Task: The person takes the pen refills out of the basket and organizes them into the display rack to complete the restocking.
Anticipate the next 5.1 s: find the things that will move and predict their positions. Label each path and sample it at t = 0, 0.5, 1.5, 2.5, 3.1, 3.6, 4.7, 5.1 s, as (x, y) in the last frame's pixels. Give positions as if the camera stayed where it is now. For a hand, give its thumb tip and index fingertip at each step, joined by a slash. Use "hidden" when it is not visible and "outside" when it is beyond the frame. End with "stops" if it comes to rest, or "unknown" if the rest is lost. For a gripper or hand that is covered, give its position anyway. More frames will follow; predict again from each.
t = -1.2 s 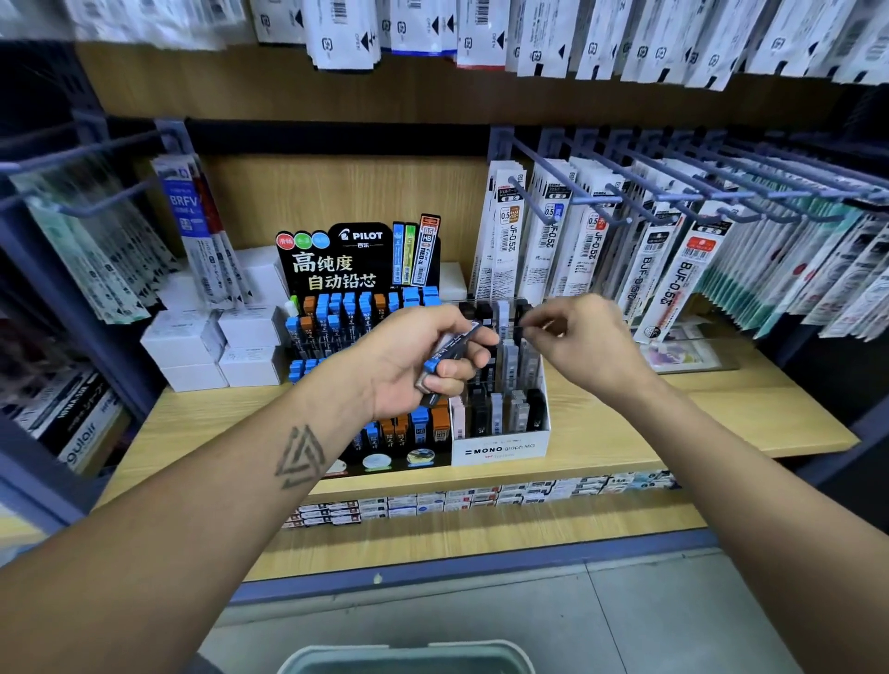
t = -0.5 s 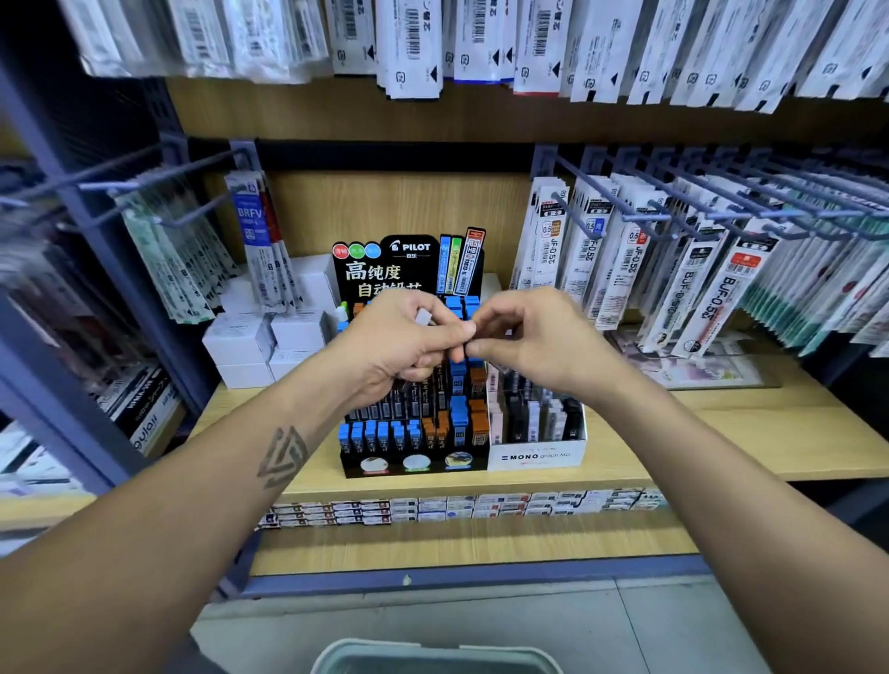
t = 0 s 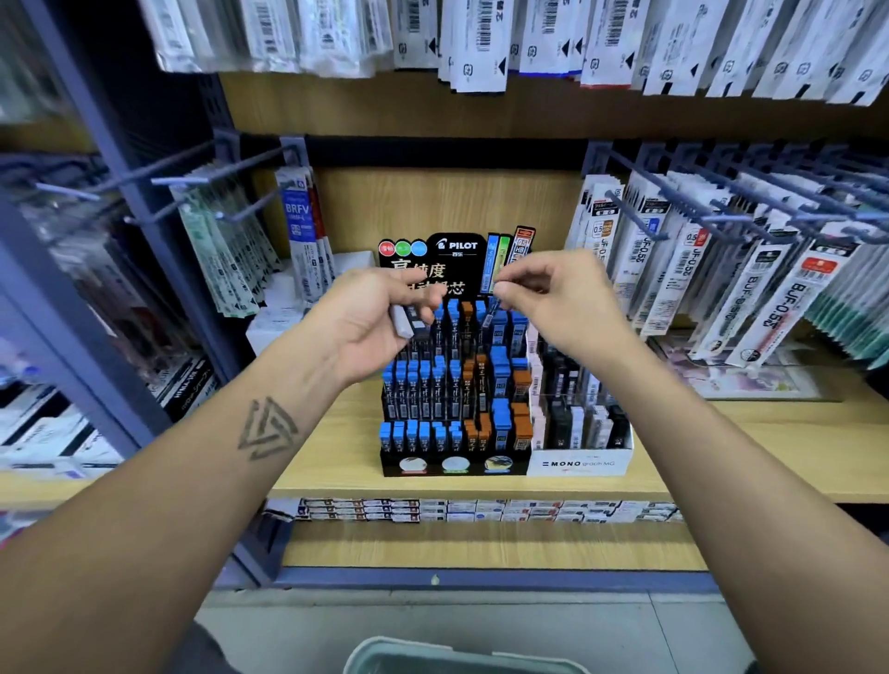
black lead refill case: (417, 321) (428, 324) (453, 340) (564, 341) (629, 342) (607, 316) (630, 416) (575, 423)
pale grey lead refill case: (400, 321) (401, 331) (425, 343) (514, 313) (517, 318) (519, 322) (530, 330) (521, 329)
left hand: (417, 306)/(425, 282) (425, 308)/(432, 292) (456, 322)/(462, 308) (562, 325)/(548, 321) (563, 352)/(565, 340) (528, 308)/(539, 301) (538, 320)/(551, 321) (530, 316)/(541, 322)
right hand: (499, 286)/(491, 280) (480, 292)/(476, 282) (460, 328)/(454, 288) (569, 366)/(565, 332) (654, 326)/(652, 314) (629, 301)/(625, 289) (634, 412)/(630, 406) (580, 406)/(574, 398)

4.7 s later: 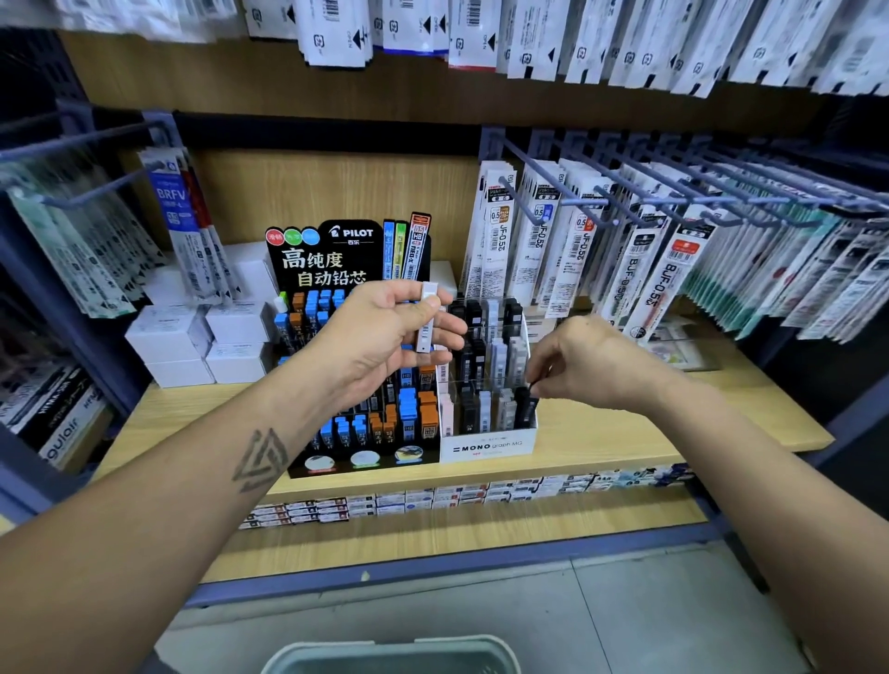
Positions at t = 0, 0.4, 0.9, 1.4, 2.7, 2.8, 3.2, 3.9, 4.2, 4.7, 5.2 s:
black lead refill case: (529, 396) (478, 407) (490, 352) (479, 352) hidden hidden hidden hidden hidden hidden hidden
pale grey lead refill case: (426, 317) (418, 316) (407, 309) (404, 308) (464, 307) (490, 293) (498, 306) (532, 346) (520, 339) (503, 302) (494, 316)
left hand: (433, 306)/(447, 306) (425, 303)/(438, 308) (413, 295)/(429, 298) (410, 294)/(425, 298) (461, 316)/(467, 325) (465, 313)/(472, 321) (468, 319)/(483, 337) (459, 316)/(461, 320) (451, 312)/(455, 318) (405, 297)/(419, 293) (394, 298)/(407, 293)
right hand: (532, 391)/(528, 386) (483, 389)/(478, 382) (501, 336)/(499, 328) (487, 343)/(479, 333) (487, 306)/(486, 291) (503, 299)/(500, 280) (522, 311)/(515, 287) (535, 340)/(536, 329) (526, 329)/(527, 318) (515, 284)/(515, 273) (505, 299)/(494, 293)

